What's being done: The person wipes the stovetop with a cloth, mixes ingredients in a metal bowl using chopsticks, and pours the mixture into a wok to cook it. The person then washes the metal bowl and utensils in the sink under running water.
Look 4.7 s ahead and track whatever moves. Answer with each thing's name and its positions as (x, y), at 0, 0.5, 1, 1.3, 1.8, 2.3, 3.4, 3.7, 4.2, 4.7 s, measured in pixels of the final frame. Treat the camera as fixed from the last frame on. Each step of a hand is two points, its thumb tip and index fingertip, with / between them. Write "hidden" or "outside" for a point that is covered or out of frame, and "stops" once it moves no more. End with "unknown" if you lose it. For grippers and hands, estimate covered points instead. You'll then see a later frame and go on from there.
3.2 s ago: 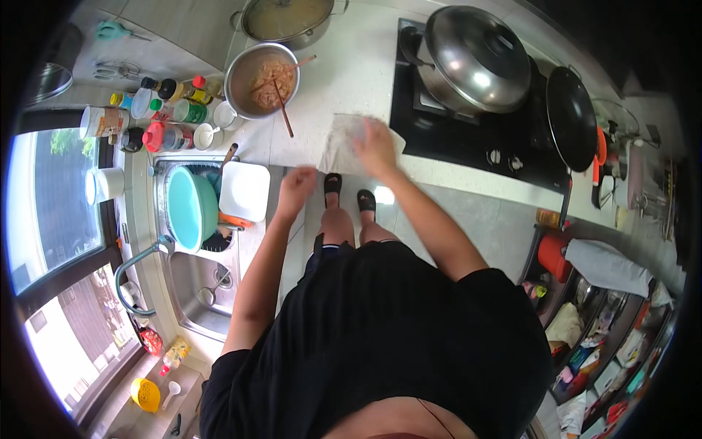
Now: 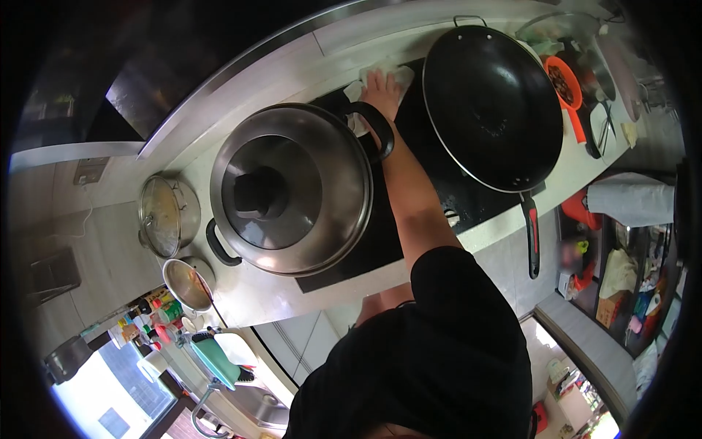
white cloth: (375, 92) (348, 85) (347, 88) (380, 127) (377, 269) (149, 198) (337, 84) (307, 97) (220, 153) (207, 283)
right hand: (361, 89)/(368, 72) (339, 90)/(334, 76) (339, 100)/(337, 84) (374, 136)/(379, 126) (380, 263)/(378, 244) (300, 321)/(312, 281) (455, 337)/(464, 326) (465, 336)/(473, 323) (461, 339)/(467, 325) (500, 327)/(501, 313)

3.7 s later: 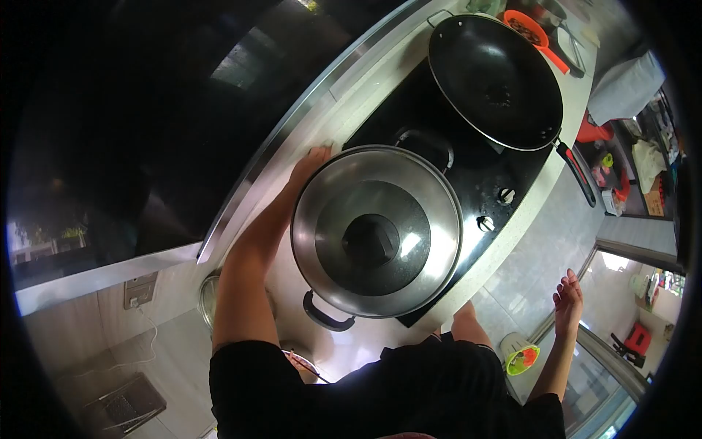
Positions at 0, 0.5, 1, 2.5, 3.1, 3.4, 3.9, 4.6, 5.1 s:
white cloth: (332, 147) (267, 234) (329, 357) (494, 222) (502, 231) stops
white square plate: (350, 410) (350, 410) (350, 410) (350, 410) (350, 410) (350, 410) (353, 408) outside (365, 375)
left hand: (329, 166)/(330, 149) (273, 222)/(273, 222) (308, 374)/(309, 353) (516, 226)/(503, 217) (511, 369)/(497, 378) (499, 403)/(493, 403) (454, 433)/(451, 428) outside outside/(361, 437)
right hand: (568, 283)/(568, 270) (567, 288)/(565, 273) (588, 261)/(583, 250) (595, 144)/(586, 144) (544, 227)/(541, 227) (493, 319)/(490, 318) (353, 401)/(347, 391) outside (379, 374)/(381, 367)

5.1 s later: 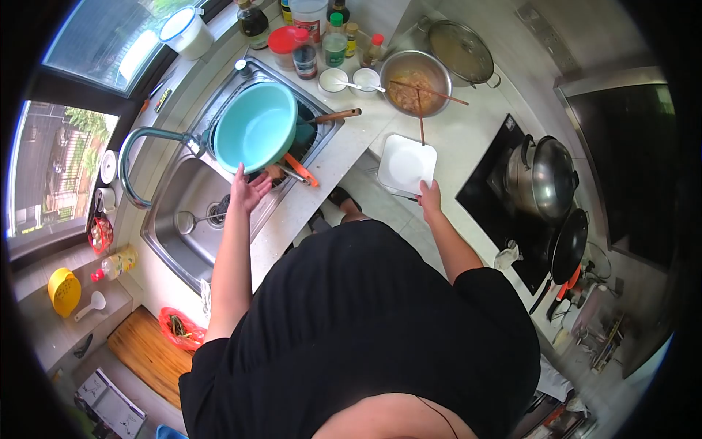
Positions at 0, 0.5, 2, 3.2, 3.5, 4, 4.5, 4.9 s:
teal plastic basin: (256, 127) (247, 147) (253, 149) (283, 149) stops
metal ladle with wooden handle: (318, 119) (318, 119) (390, 159) (570, 299) (574, 304) (580, 302) (581, 300) hidden
left hand: (243, 164)/(257, 171) (235, 195)/(238, 191) (232, 184)/(238, 181) (519, 306)/(518, 301) (543, 310)/(539, 307) (539, 309)/(539, 302) (536, 312)/(542, 297) (534, 313)/(548, 299)
right hand: (421, 179)/(421, 180) (385, 198)/(384, 196) (456, 206)/(442, 203) (577, 298)/(574, 297) (580, 306)/(577, 304) (588, 305)/(585, 304) stops

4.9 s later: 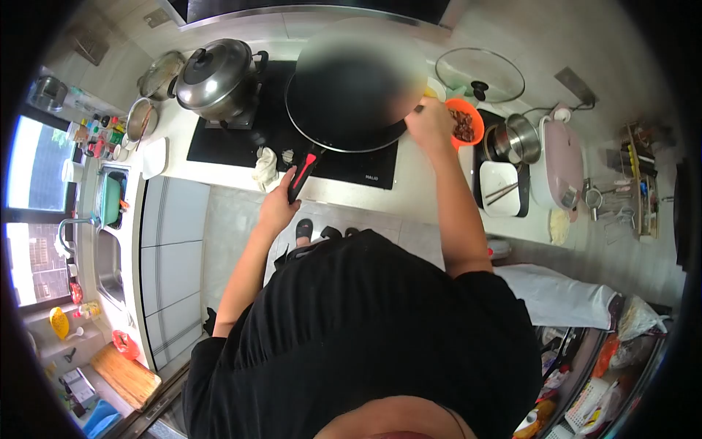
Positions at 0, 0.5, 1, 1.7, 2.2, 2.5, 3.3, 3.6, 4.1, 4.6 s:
metal ladle with wooden handle: hidden hidden hidden hidden hidden (372, 102) (353, 95) (352, 96) (352, 115) (354, 121)
right hand: (405, 100)/(414, 109) (395, 93)/(396, 101) (395, 95)/(396, 104) (375, 81)/(382, 93) (375, 78)/(384, 82) (372, 74)/(379, 81) (375, 80)/(381, 90) (372, 83)/(378, 93) (361, 84)/(366, 91) (363, 94)/(368, 105)

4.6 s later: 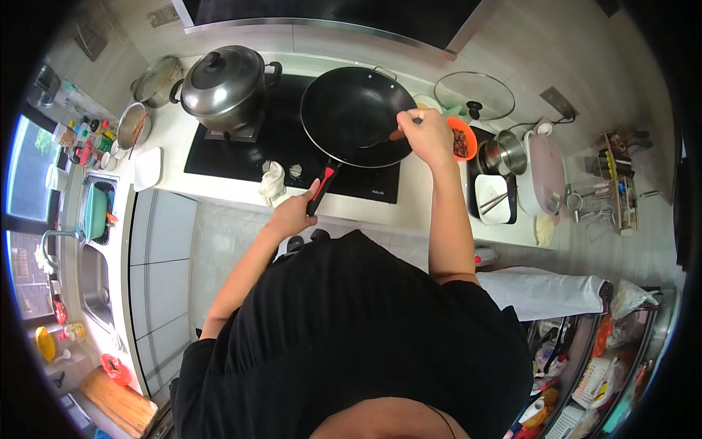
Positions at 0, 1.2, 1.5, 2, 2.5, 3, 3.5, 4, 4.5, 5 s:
metal ladle with wooden handle: (389, 138) (391, 126) (392, 121) (431, 137) (471, 145) (457, 136) (452, 137) (448, 138) stops
black wok with red and black handle: (360, 117) (361, 116) (362, 116) (372, 117) (378, 118) stops
right hand: (402, 114)/(401, 124) (414, 119)/(412, 125) (415, 116)/(414, 120) (458, 134)/(451, 137) (497, 177)/(490, 164) (466, 163)/(464, 157) (460, 161)/(458, 154) (461, 157)/(458, 150) (449, 159)/(447, 155) (454, 162)/(455, 158)

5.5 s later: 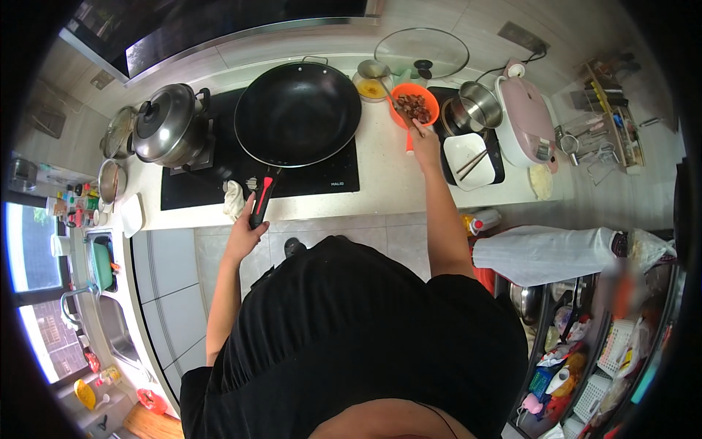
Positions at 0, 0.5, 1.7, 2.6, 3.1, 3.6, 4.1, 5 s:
metal ladle with wooden handle: (395, 103) (397, 95) (394, 90) (393, 89) (392, 89) (392, 89) (393, 89) (341, 121)
black wok with red and black handle: (297, 114) (296, 115) (294, 114) (295, 113) (295, 114) (294, 114) (293, 115) (282, 118)
right hand: (413, 128)/(414, 121) (418, 125)/(419, 119) (418, 120)/(419, 113) (416, 118)/(418, 111) (417, 118)/(418, 113) (418, 119)/(419, 113) (419, 118)/(420, 111) (371, 147)/(372, 136)

